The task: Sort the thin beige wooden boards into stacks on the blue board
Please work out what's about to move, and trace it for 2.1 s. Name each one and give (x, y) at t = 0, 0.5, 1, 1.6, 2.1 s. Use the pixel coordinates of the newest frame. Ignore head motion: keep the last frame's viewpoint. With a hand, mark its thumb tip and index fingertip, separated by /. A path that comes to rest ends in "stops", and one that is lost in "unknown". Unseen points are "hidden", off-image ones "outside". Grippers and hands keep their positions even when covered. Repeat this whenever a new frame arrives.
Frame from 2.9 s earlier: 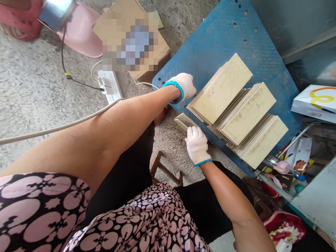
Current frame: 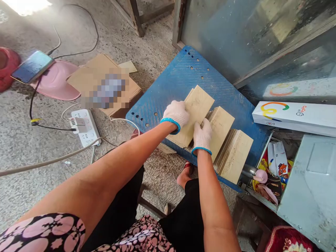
left hand: (185, 110)/(183, 111) (187, 111)/(183, 109) (180, 112)/(179, 108) (183, 119)/(179, 109) (177, 113)/(176, 107)

